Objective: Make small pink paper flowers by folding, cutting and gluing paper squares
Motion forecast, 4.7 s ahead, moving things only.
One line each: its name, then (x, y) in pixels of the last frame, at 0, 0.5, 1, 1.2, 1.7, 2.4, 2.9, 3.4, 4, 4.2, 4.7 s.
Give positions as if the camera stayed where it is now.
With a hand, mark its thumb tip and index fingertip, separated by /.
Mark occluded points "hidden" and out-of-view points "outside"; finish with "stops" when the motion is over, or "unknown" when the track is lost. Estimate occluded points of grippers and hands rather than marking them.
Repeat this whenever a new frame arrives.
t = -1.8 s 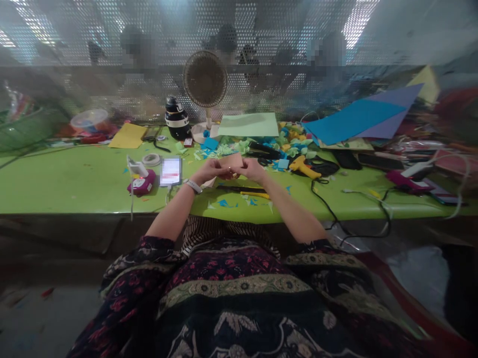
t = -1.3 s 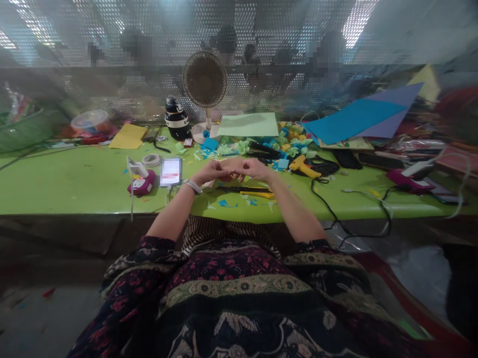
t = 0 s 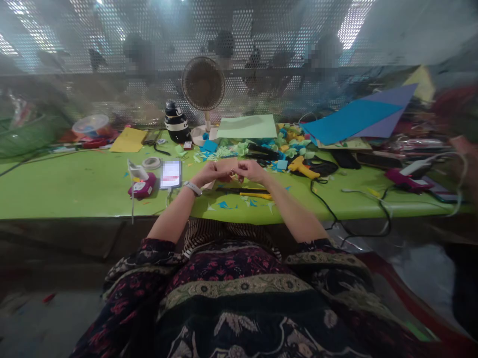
pink paper square: (227, 166) (236, 154) (229, 162) (223, 155) (216, 150) (217, 150) (218, 151) (217, 152) (213, 153) (214, 155) (210, 152)
dark-handled scissors: hidden hidden hidden hidden hidden hidden hidden (268, 160) (234, 163) stops
left hand: (234, 174)/(231, 174) (225, 161)/(224, 163) (232, 166)/(228, 168) (226, 158)/(223, 162) (219, 154)/(215, 154) (221, 153)/(218, 154) (222, 154)/(220, 155) (221, 154)/(218, 156) (222, 156)/(219, 154) (224, 156)/(223, 158) (219, 152)/(219, 154)
right hand: (228, 172)/(238, 174) (236, 160)/(243, 165) (230, 171)/(236, 173) (235, 164)/(241, 166) (268, 137)/(270, 142) (262, 167)/(266, 164) (262, 166)/(267, 162) (271, 164)/(278, 160) (229, 168)/(236, 168) (229, 169)/(235, 170) (229, 168)/(236, 173)

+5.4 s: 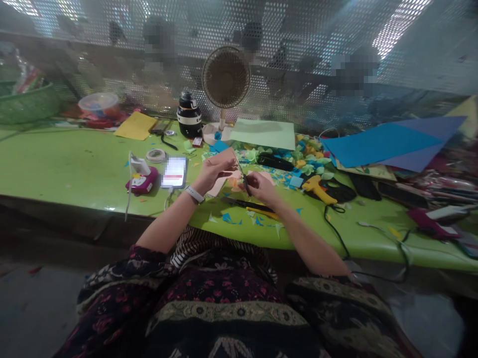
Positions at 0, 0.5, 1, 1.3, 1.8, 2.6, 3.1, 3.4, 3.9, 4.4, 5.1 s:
dark-handled scissors: (243, 176) (243, 176) (243, 176) (243, 177) (244, 177) (244, 178) (245, 178) (245, 178) (245, 179) (245, 178) (270, 176)
left hand: (235, 160)/(233, 162) (236, 161)/(234, 163) (234, 160)/(233, 162) (234, 160)/(232, 162) (235, 160)/(232, 162) (237, 163)/(234, 165) (237, 164)/(235, 166) (227, 155)/(231, 155) (226, 156)/(234, 157) (223, 154)/(229, 154) (220, 152)/(228, 148)
right hand: (235, 186)/(245, 183) (235, 186)/(245, 185) (236, 184)/(246, 185) (236, 184)/(246, 185) (236, 184)/(247, 186) (238, 182)/(246, 185) (239, 181)/(246, 185) (241, 179)/(246, 186) (237, 178)/(244, 188) (243, 177)/(245, 186) (269, 178)/(274, 184)

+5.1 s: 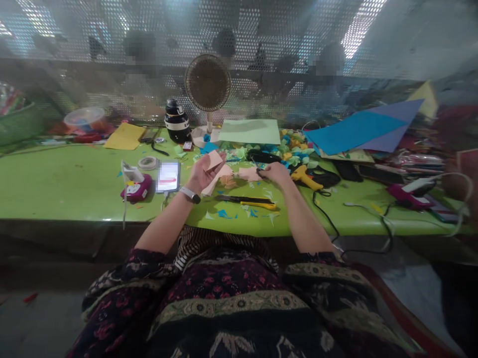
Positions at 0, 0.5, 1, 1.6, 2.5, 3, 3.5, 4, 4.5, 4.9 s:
pink paper square: (213, 160) (223, 166) (213, 162) (191, 178) stops
blue pen-like tool: hidden hidden hidden hidden hidden (234, 155) (243, 165) (249, 165) (253, 164) (245, 162)
left hand: (210, 153)/(217, 149) (219, 160)/(229, 158) (211, 155)/(213, 157) (231, 164)/(230, 173) (230, 166)/(229, 168) (228, 166)/(227, 167) (230, 166)/(228, 168) (234, 173)/(233, 173) (234, 172)/(235, 172) (231, 167)/(230, 169)
right hand: (259, 173)/(265, 178) (230, 172)/(235, 176) (233, 173)/(237, 177) (241, 172)/(239, 175) (240, 161)/(236, 161) (237, 158)/(235, 157) (233, 166)/(239, 172) (232, 164)/(236, 169) (237, 161)/(242, 166) (236, 161)/(238, 170)

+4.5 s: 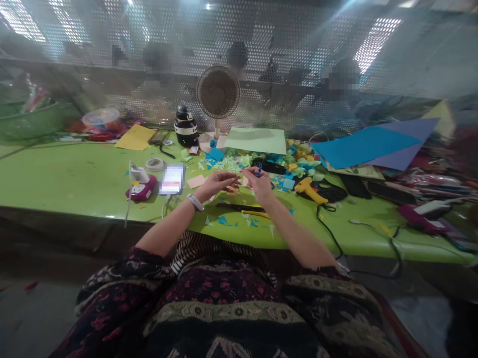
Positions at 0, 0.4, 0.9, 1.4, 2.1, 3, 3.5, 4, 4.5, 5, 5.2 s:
thin pink paper strip: (239, 174) (234, 175) (233, 174) (234, 174) (234, 175) (234, 175) (232, 173) (231, 167) (231, 171) stops
blue pen-like tool: (257, 173) (248, 171) (244, 180) (244, 179) (243, 181) (243, 182) (240, 181) stops
left hand: (238, 180)/(238, 179) (235, 174)/(233, 176) (234, 172)/(233, 174) (234, 174)/(234, 175) (235, 175)/(233, 177) (235, 176)/(235, 176) (233, 173)/(229, 177) (232, 169)/(225, 176) (232, 170)/(226, 176) stops
right hand: (240, 169)/(245, 174) (240, 168)/(242, 178) (237, 174)/(242, 191) (237, 175)/(242, 190) (237, 177)/(240, 192) (236, 178)/(240, 195) (233, 180)/(235, 188) (230, 184)/(231, 178) (232, 185)/(229, 182) (233, 183)/(230, 182) (230, 187)/(230, 182)

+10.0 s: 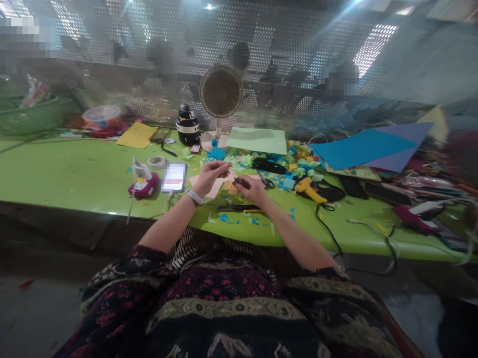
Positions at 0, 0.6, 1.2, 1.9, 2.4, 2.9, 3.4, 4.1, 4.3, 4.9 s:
thin pink paper strip: (231, 170) (232, 172) (235, 181) (236, 179) (242, 175) stops
blue pen-like tool: (243, 183) (250, 174) (246, 181) (247, 182) hidden hidden hidden hidden hidden hidden
left hand: (230, 165)/(228, 167) (231, 167)/(227, 172) (236, 179)/(231, 183) (236, 173)/(233, 181) (241, 182)/(242, 183) (240, 179)/(239, 181) (239, 175)/(238, 176) stops
right hand: (232, 183)/(234, 185) (246, 174)/(244, 176) (237, 186)/(236, 184) (238, 186)/(238, 187) (245, 171)/(245, 173) (245, 171)/(246, 173) (244, 170)/(245, 178) (240, 174)/(244, 186) stops

